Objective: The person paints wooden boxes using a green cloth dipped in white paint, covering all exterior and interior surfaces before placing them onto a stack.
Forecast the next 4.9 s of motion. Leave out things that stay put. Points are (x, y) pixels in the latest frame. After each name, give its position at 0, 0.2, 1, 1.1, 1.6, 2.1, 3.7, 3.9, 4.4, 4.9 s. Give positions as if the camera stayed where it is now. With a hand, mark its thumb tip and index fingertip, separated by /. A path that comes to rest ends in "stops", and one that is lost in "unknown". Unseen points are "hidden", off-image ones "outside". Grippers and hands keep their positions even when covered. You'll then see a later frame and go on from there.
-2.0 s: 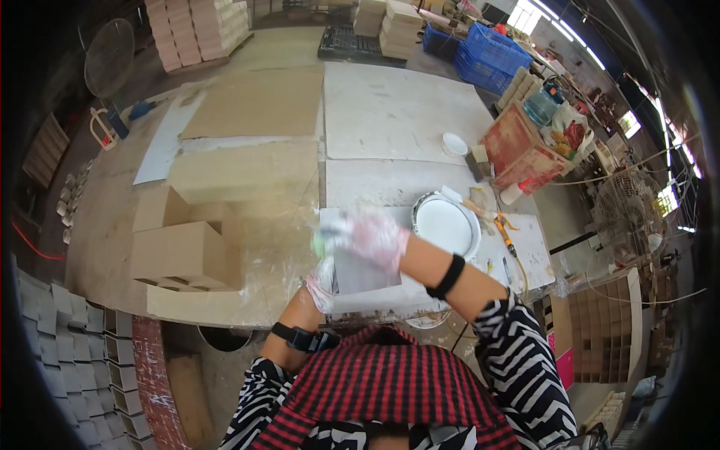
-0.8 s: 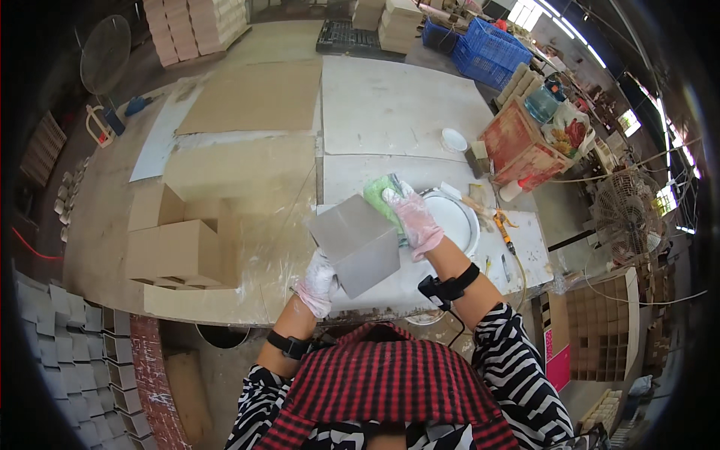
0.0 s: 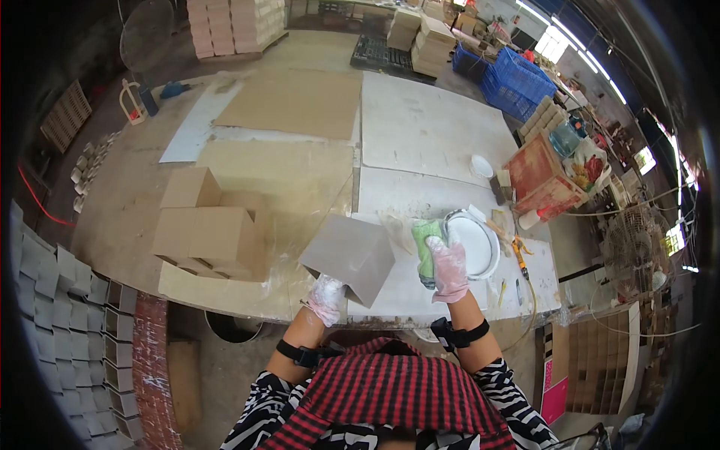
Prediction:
green cloth: (426, 245) (380, 265) (330, 419) (358, 378) (340, 349) (240, 348) (164, 404) (159, 413) (189, 417) (314, 414)
white painted wooden box: (348, 259) (336, 265) (315, 320) (310, 335) (227, 375) (157, 389) (147, 446) (143, 446) stops
left hand: (347, 259)/(352, 246) (341, 272)/(345, 255) (316, 337)/(319, 312) (304, 344)/(306, 320) (205, 374)/(213, 352) (141, 381)/(148, 372) (133, 437)/(141, 435) (129, 436)/(139, 437) (127, 434)/(125, 429) (147, 345)/(150, 333)
right hand: (427, 239)/(430, 224) (377, 279)/(378, 257) (350, 413)/(335, 395) (371, 384)/(359, 359) (341, 341)/(332, 325) (232, 340)/(231, 329) (155, 397)/(158, 390) (149, 402)/(151, 398) (180, 407)/(183, 397) (316, 408)/(317, 397)

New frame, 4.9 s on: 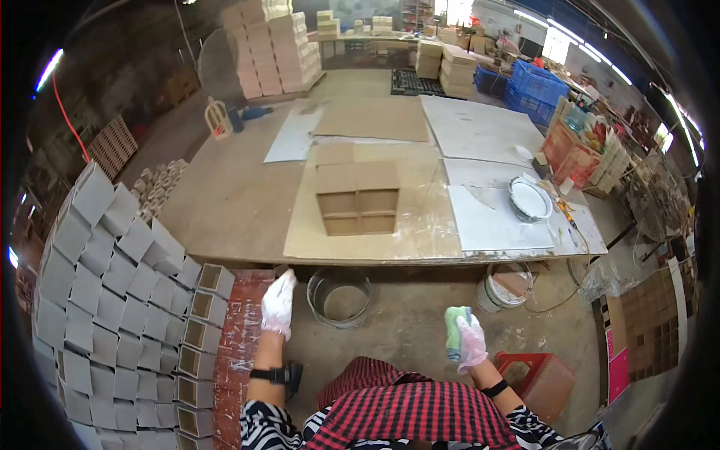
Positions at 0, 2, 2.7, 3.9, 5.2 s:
green cloth: (456, 328) (535, 207) (540, 209) (536, 213) (481, 221)
brown wooden box: (377, 188) (463, 242) (467, 234) (492, 234) (480, 237)
left hand: (288, 282)/(290, 275) (463, 229)/(466, 230) (460, 211)/(467, 217) (483, 219)/(483, 211) (459, 219)/(457, 226)
right hand: (460, 318)/(456, 312) (535, 210)/(537, 209) (538, 200)/(538, 206) (536, 211)/(539, 211) (480, 221)/(477, 216)

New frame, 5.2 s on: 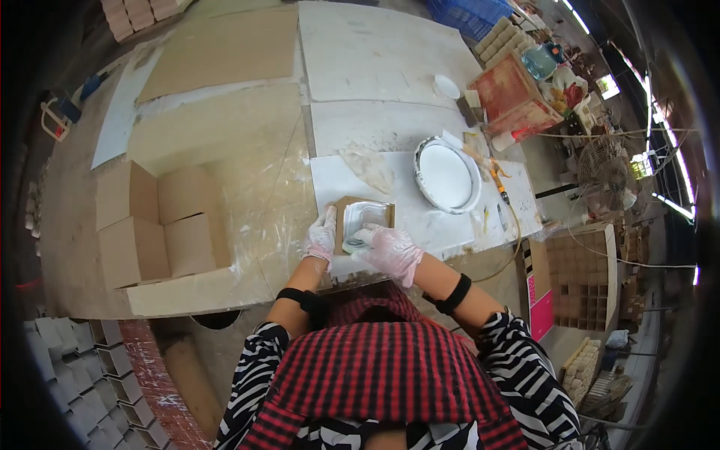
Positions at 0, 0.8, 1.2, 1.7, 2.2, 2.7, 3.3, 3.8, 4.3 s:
green cloth: (357, 242) (368, 250) (360, 198) (379, 201) (399, 217) (394, 254) (395, 249) (383, 251) (377, 246)
right hand: (353, 247)/(351, 229) (369, 263)/(363, 254) (364, 204)/(362, 192) (379, 206)/(377, 194) (395, 223)/(398, 210) (389, 266)/(385, 250) (398, 260)/(395, 249) (374, 246)/(378, 236) (366, 243)/(367, 234)

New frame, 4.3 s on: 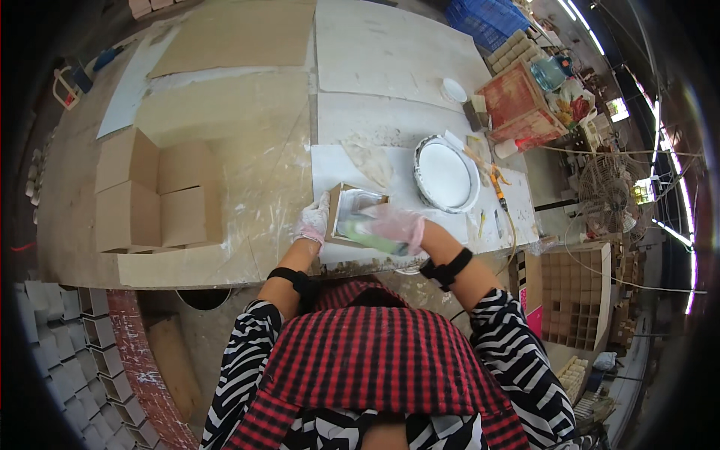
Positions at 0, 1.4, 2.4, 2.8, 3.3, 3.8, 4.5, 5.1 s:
green cloth: (369, 235) (360, 191) (357, 183) (347, 207) (353, 242) (360, 247) (377, 249) (380, 256)
right hand: (358, 231)/(360, 224) (355, 192)/(366, 187) (350, 187)/(361, 182) (340, 217)/(346, 204) (345, 233)/(346, 234) (348, 241)/(354, 236) (361, 242)/(366, 240) (368, 260)/(352, 248)

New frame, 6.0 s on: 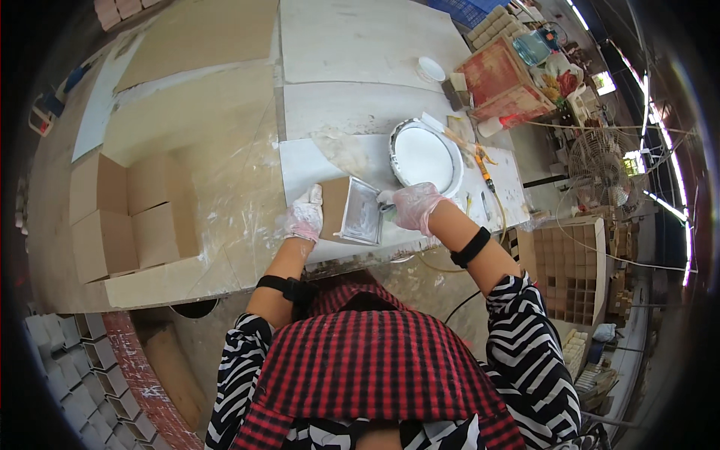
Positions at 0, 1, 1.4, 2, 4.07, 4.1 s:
green cloth: (387, 201) (392, 236) (354, 227) (358, 231) (411, 201) (415, 199)
brown wooden box: (350, 210) (349, 214) (343, 213) hidden (334, 217) (333, 215)
right hand: (404, 216)/(388, 204) (395, 239)/(390, 218) (354, 241)/(353, 224) (357, 238)/(360, 222) (404, 199)/(398, 191) (410, 195)/(403, 189)

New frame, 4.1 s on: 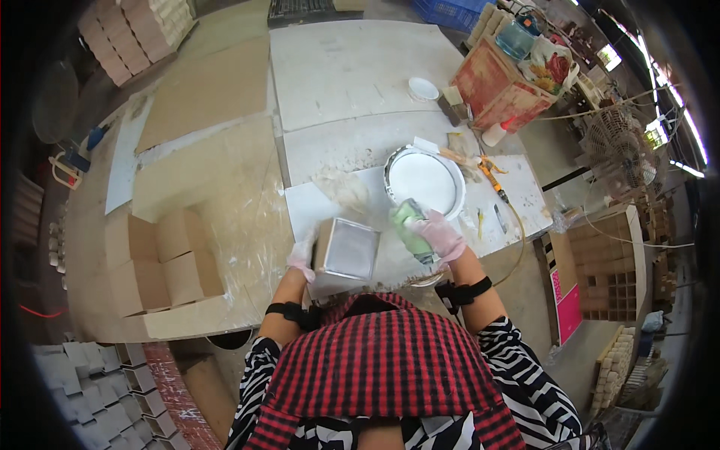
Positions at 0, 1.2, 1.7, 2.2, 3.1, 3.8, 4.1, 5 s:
green cloth: (411, 227) (371, 202) (355, 244) (364, 273) (322, 233) (303, 216) (303, 217) (347, 207)
brown wooden box: (345, 249) (318, 233) (330, 238) (329, 235) (326, 235) (331, 236) stops
left hand: (316, 228)/(324, 232) (347, 264)/(339, 258) (339, 273)/(326, 268) (327, 268)/(318, 233) (352, 285)/(357, 259) (355, 271)/(362, 252) (352, 264)/(349, 242) (345, 264)/(346, 244)
right hand: (404, 224)/(399, 218) (363, 198)/(367, 177) (355, 252)/(358, 239) (361, 278)/(362, 264) (329, 248)/(319, 239) (313, 225)/(305, 224) (316, 211)/(306, 206) (348, 210)/(346, 202)

